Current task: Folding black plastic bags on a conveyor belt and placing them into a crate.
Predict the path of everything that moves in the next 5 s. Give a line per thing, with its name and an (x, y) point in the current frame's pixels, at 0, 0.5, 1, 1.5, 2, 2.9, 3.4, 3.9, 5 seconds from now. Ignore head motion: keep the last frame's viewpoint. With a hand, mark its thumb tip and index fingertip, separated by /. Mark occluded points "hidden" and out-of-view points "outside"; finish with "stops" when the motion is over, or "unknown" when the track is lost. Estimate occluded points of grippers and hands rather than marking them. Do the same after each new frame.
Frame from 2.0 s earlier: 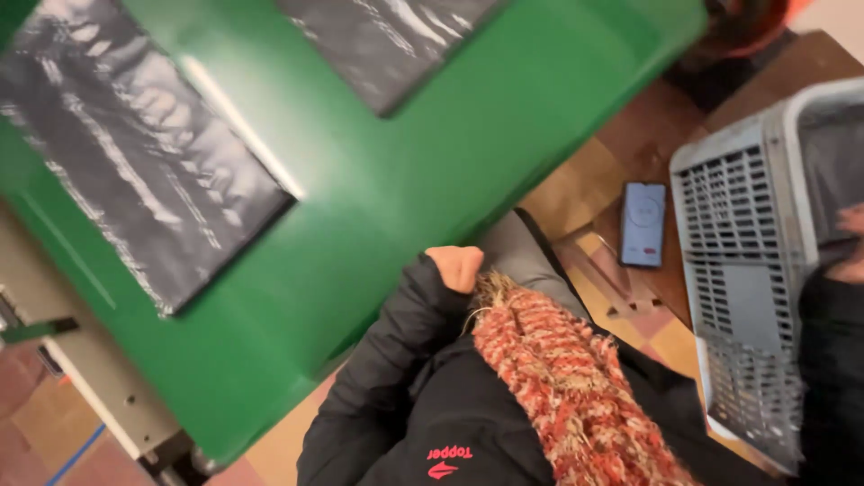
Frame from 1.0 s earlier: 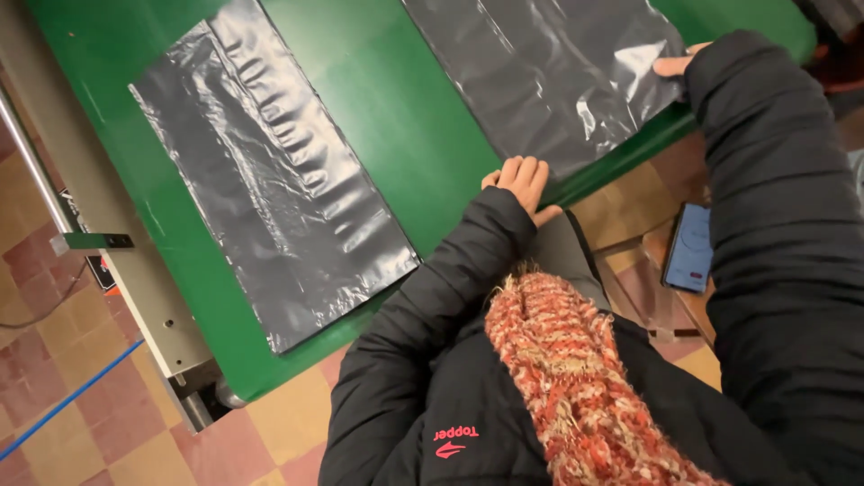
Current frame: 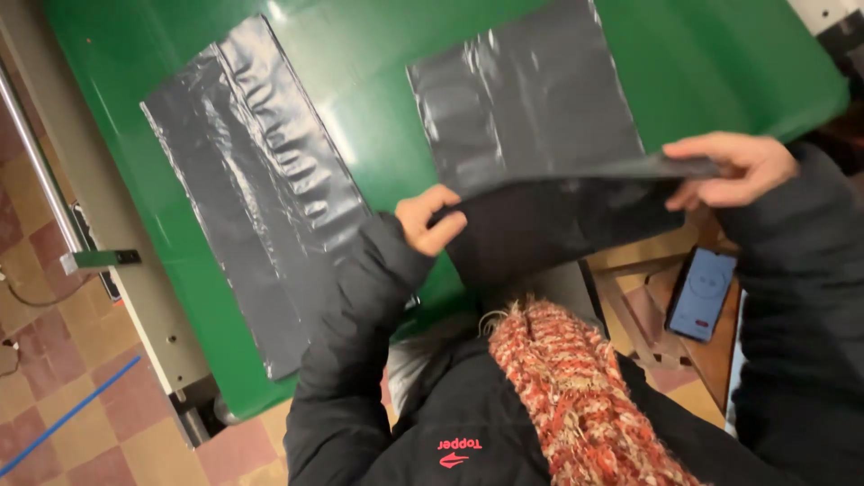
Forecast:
black plastic bag: (533, 155) (502, 155) (511, 120) (483, 141) (485, 163) (418, 221) stops
black plastic bag: (263, 196) (263, 196) (263, 196) (263, 196) (263, 196) (248, 126) (277, 146) (343, 188) (333, 191)
left hand: (460, 217)/(458, 203) (401, 111)/(386, 107) (417, 119)/(468, 123) (441, 197)/(420, 163) (474, 203)/(475, 201) (378, 249)/(359, 217) (318, 271)/(316, 262) (263, 141)/(257, 138) (262, 199)/(276, 178)
right hand: (696, 186)/(669, 151) (539, 63)/(549, 22) (583, 56)/(584, 43) (584, 179)/(570, 165) (509, 229)/(493, 210) (428, 209)/(420, 171) (428, 239)/(422, 228) (416, 121)/(414, 99) (412, 197)/(401, 196)

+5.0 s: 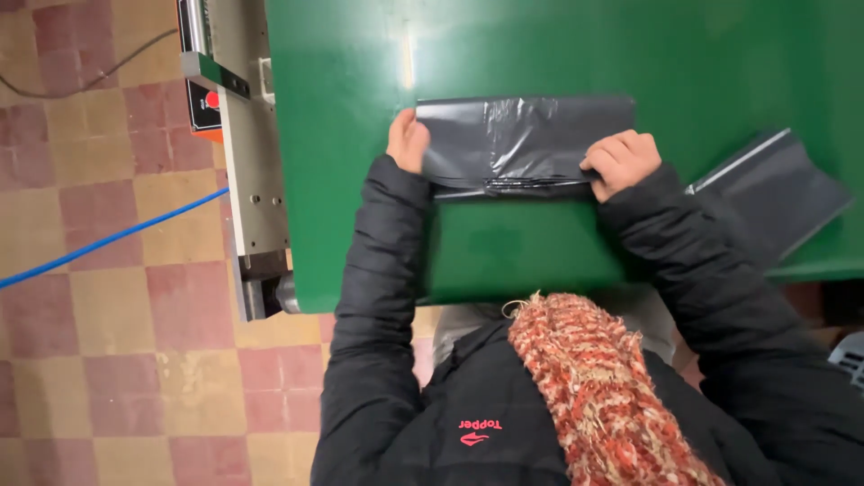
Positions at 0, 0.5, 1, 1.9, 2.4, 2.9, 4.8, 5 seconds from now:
black plastic bag: (772, 198) (772, 198) (772, 198) (755, 92) outside outside hidden hidden
black plastic bag: (520, 146) (538, 137) (550, 152) (706, 101) outside outside hidden hidden
black plastic bag: hidden hidden hidden hidden hidden hidden outside (809, 12)
left hand: (420, 138)/(425, 116) (483, 212)/(478, 204) (517, 137)/(491, 131) (668, 80)/(649, 67) (844, 186)/outside (705, 174)/(686, 176) (731, 198)/(735, 155) (696, 161)/(708, 145)
right hand: (596, 171)/(590, 168) (525, 212)/(510, 181) (570, 178)/(565, 185) (734, 111)/(821, 40) unknown

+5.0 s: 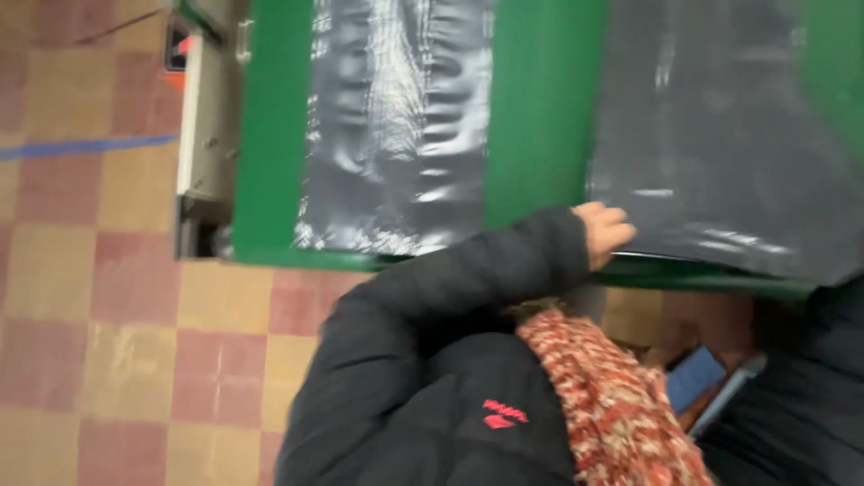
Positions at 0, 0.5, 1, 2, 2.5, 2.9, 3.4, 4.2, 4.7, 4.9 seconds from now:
black plastic bag: (715, 142) (695, 119) (662, 129) (713, 167) (696, 188) (676, 213) stops
black plastic bag: (398, 115) (398, 115) (398, 115) (398, 115) (398, 115) (398, 115) (356, 120) (464, 155) (450, 157) (452, 160)
left hand: (615, 254)/(625, 241) (600, 67)/(587, 50) (611, 114)/(594, 93) (598, 229)/(594, 219) (635, 174)/(613, 171) (514, 281)/(512, 221) (435, 266)/(430, 242) (385, 100)/(376, 95) (418, 138)/(418, 137) (369, 142)/(414, 150)
right hand: (857, 296)/(858, 267) (774, 100)/(775, 97) (680, 91)/(704, 62) (619, 237)/(617, 208) (692, 222)/(684, 206) (607, 256)/(605, 230) (456, 244)/(454, 214) (543, 104)/(557, 90) (505, 120)/(514, 90) (520, 130)/(519, 120)

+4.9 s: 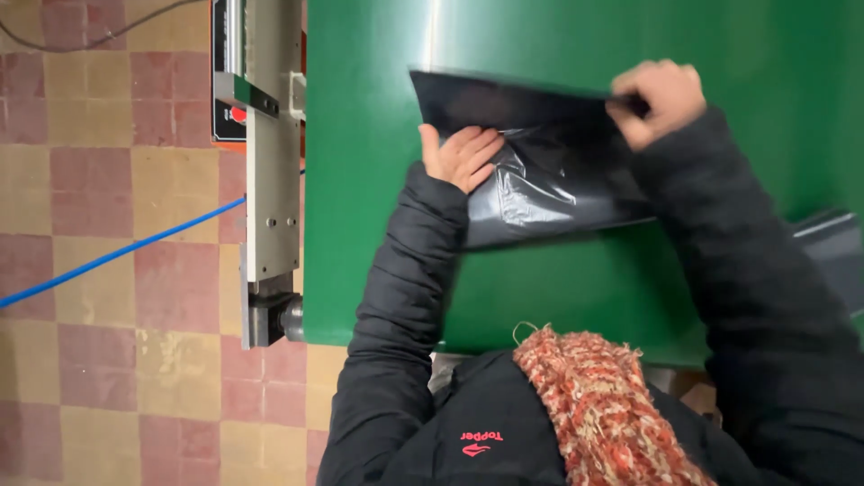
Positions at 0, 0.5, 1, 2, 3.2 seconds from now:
black plastic bag: (830, 257) (830, 257) (830, 257) outside outside
black plastic bag: (540, 162) (555, 172) (584, 186) outside outside
left hand: (431, 125)/(479, 130) (475, 211)/(460, 180) (523, 182)/(511, 182) (770, 122)/(756, 109) (848, 286)/(834, 272)
right hand: (616, 117)/(618, 106) (601, 200)/(587, 175) (584, 230)/(574, 208) (823, 182)/outside outside

